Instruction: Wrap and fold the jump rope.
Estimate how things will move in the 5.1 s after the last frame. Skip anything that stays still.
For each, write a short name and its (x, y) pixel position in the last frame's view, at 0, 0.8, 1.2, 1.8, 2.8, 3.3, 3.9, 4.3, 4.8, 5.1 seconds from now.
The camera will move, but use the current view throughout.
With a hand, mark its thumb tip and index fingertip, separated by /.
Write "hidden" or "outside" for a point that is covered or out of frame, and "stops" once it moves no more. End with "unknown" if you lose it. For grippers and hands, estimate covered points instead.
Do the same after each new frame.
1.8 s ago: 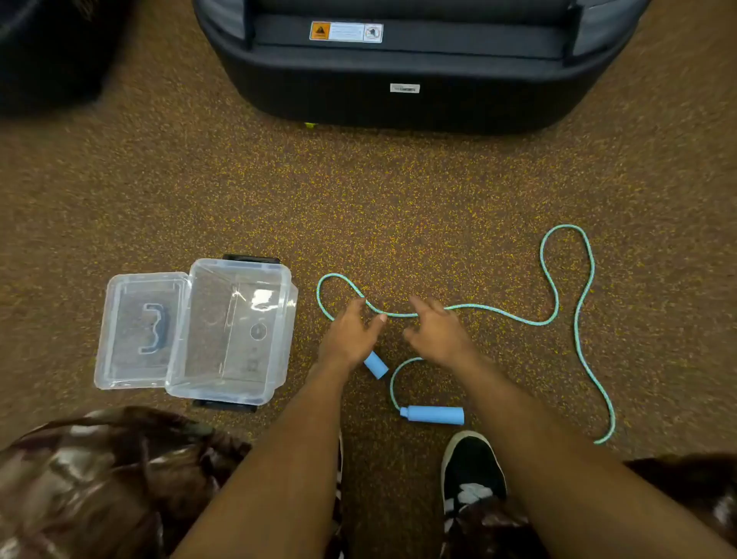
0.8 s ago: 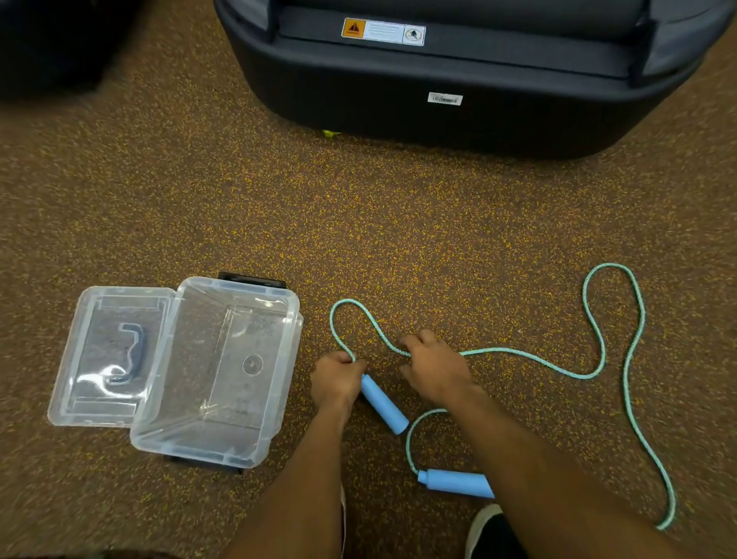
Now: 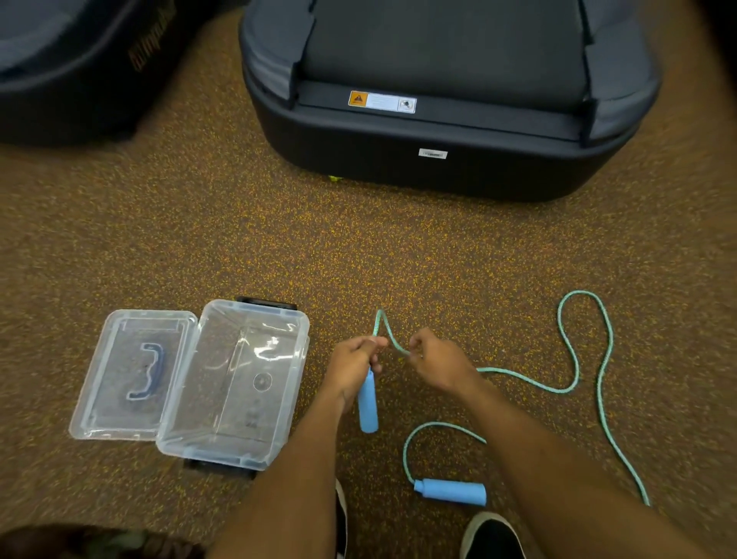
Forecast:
green jump rope with blue handles: (481, 370) (453, 287) (545, 143) (536, 120) (490, 332) (638, 352) (589, 217) (602, 161) outside (529, 37)
left hand: (372, 343)/(388, 346) (439, 308)/(458, 330) unknown
right hand: (410, 353)/(411, 349) (499, 316)/(487, 305) unknown

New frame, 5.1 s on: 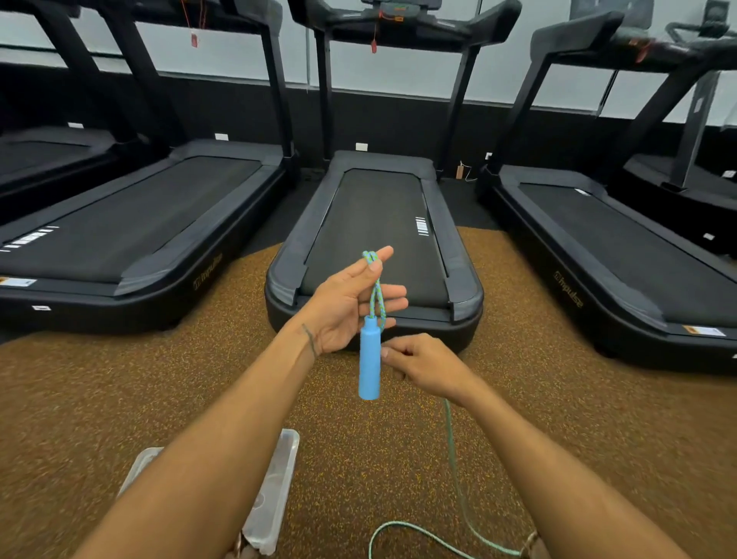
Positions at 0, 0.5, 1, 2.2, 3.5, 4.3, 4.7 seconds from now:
green jump rope with blue handles: (374, 305) (370, 327) (383, 336) (395, 329) (375, 328) (382, 350) (388, 344)
left hand: (381, 265)/(393, 253) (392, 296)/(402, 286) (393, 298)/(418, 313) (407, 290)/(427, 292) (385, 284)/(404, 283) (400, 313)/(414, 339) (398, 310)/(429, 322)
right hand: (378, 350)/(377, 366) (374, 331)/(383, 336) (403, 284)/(398, 292) (415, 272)/(406, 296) (380, 338)/(389, 344) (393, 319)/(401, 319) (415, 287)/(398, 308)

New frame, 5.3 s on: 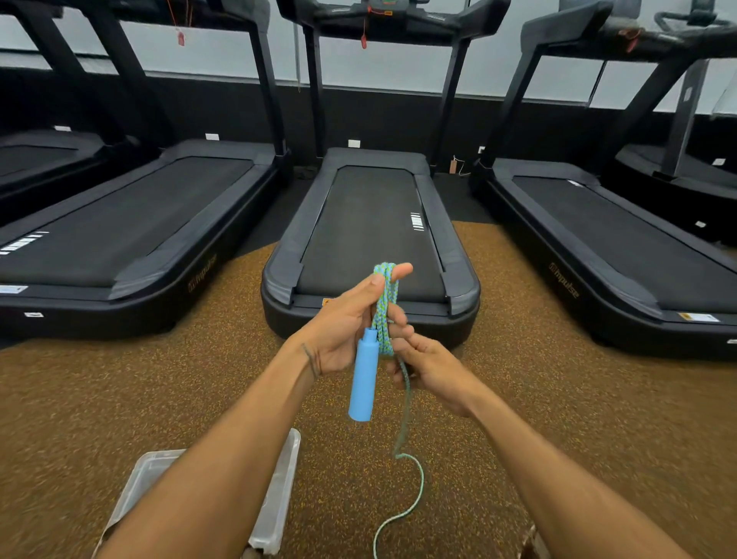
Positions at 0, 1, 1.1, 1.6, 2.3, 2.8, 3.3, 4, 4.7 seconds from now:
green jump rope with blue handles: (383, 317) (371, 337) (377, 344) (387, 347) (394, 326) (383, 299) (370, 310) (375, 353) (385, 345)
left hand: (384, 279)/(409, 275) (379, 299)/(396, 297) (388, 311)/(400, 319) (385, 307)/(418, 316) (394, 283)/(420, 279) (382, 257)/(403, 247) (380, 273)/(398, 267) (402, 302)/(420, 341) (391, 298)/(404, 316)
right hand: (392, 342)/(380, 350) (380, 329)/(385, 340) (382, 314)/(388, 322) (396, 284)/(383, 309) (404, 288)/(392, 306) (382, 342)/(374, 358) (379, 342)/(390, 356) (389, 308)/(386, 313) (391, 304)/(385, 302)

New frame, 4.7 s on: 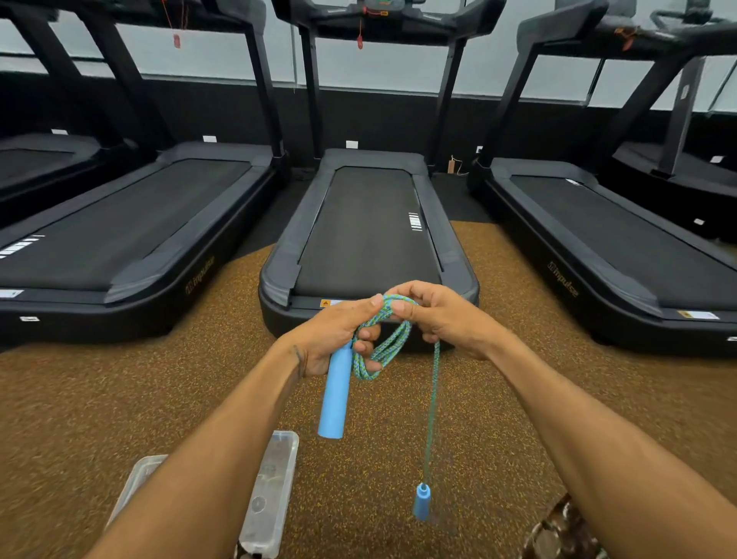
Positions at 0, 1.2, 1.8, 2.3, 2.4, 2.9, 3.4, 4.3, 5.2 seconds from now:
green jump rope with blue handles: (381, 346) (380, 315) (367, 324) (375, 347) (377, 353) (384, 355) (389, 357) (387, 333) (386, 337)
left hand: (388, 298)/(401, 317) (378, 277)/(403, 270) (382, 287)/(395, 276) (399, 300)/(395, 336) (401, 305)/(394, 338) (390, 309)/(416, 337) (406, 327)/(409, 337) (385, 296)/(395, 307) (385, 298)/(404, 304)
right hand: (387, 304)/(381, 302) (401, 322)/(393, 340) (362, 354)/(380, 360) (379, 324)/(397, 293) (383, 323)/(389, 289) (379, 306)/(408, 331) (389, 295)/(407, 334) (407, 312)/(396, 312) (408, 290)/(381, 310)

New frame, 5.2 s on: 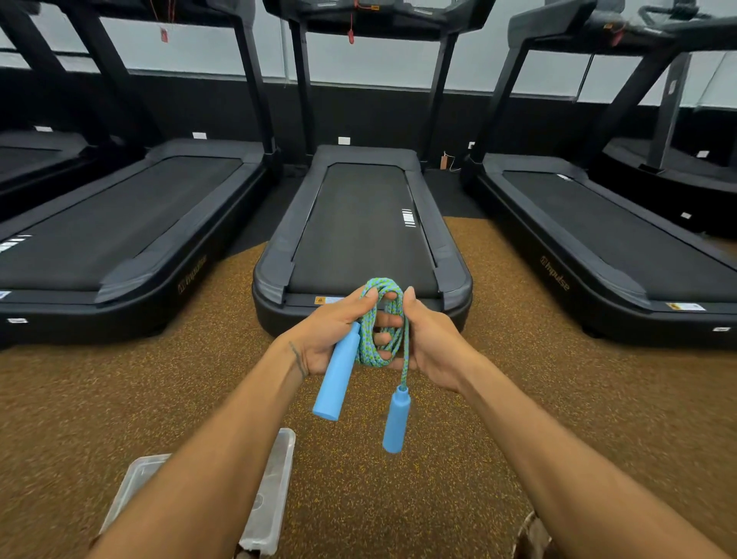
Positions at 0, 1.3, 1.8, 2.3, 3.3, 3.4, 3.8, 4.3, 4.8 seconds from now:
green jump rope with blue handles: (381, 332) (389, 324) (381, 309) (384, 330) (387, 315) (387, 315) (373, 324) (288, 358) (225, 380)
left hand: (379, 293)/(398, 299) (385, 280)/(412, 284) (367, 260)/(385, 274) (397, 306)/(399, 315) (381, 289)/(405, 279) (385, 290)/(406, 276) (374, 298)/(389, 286) (293, 339)/(299, 318) (221, 365)/(227, 346)
right hand: (402, 285)/(376, 305) (409, 269)/(393, 311) (406, 309)/(401, 332) (392, 297)/(370, 319) (425, 271)/(416, 286) (431, 276)/(424, 291) (380, 322)/(368, 336) (306, 357)/(286, 368) (235, 377)/(223, 377)

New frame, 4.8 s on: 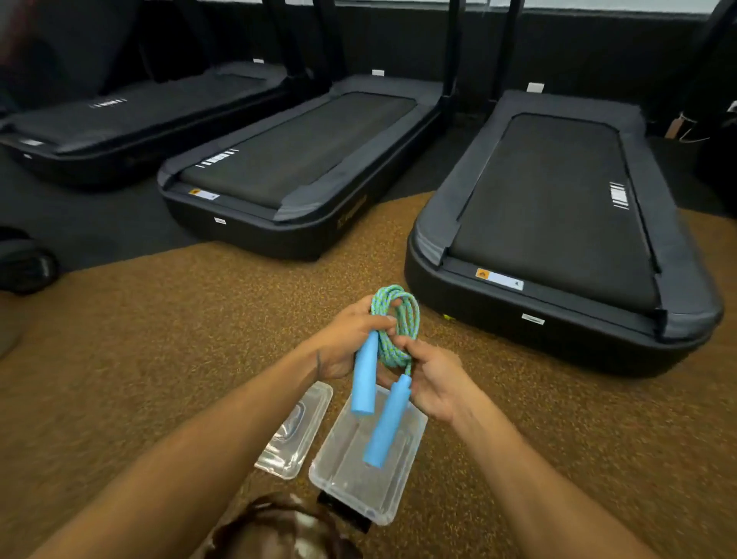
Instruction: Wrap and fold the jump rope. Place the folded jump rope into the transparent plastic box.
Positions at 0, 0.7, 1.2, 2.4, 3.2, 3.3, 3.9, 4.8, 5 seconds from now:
green jump rope with blue handles: (390, 343) (376, 419) (375, 444) (374, 455) (377, 456) (378, 454) (381, 453) (371, 443) (371, 443)
left hand: (392, 326)/(402, 307) (372, 409)/(365, 395) (371, 426)/(362, 411) (369, 445)/(360, 409) (363, 444)/(360, 429) (363, 444)/(360, 427) (366, 433)/(367, 416) (269, 396)/(268, 387) (260, 399)/(259, 390)
right hand: (399, 343)/(387, 339) (386, 410)/(377, 412) (385, 439)/(381, 435) (381, 440)/(389, 441) (386, 437)/(389, 438) (391, 433)/(393, 437) (375, 421)/(373, 422) (316, 378)/(313, 376) (317, 382)/(314, 374)

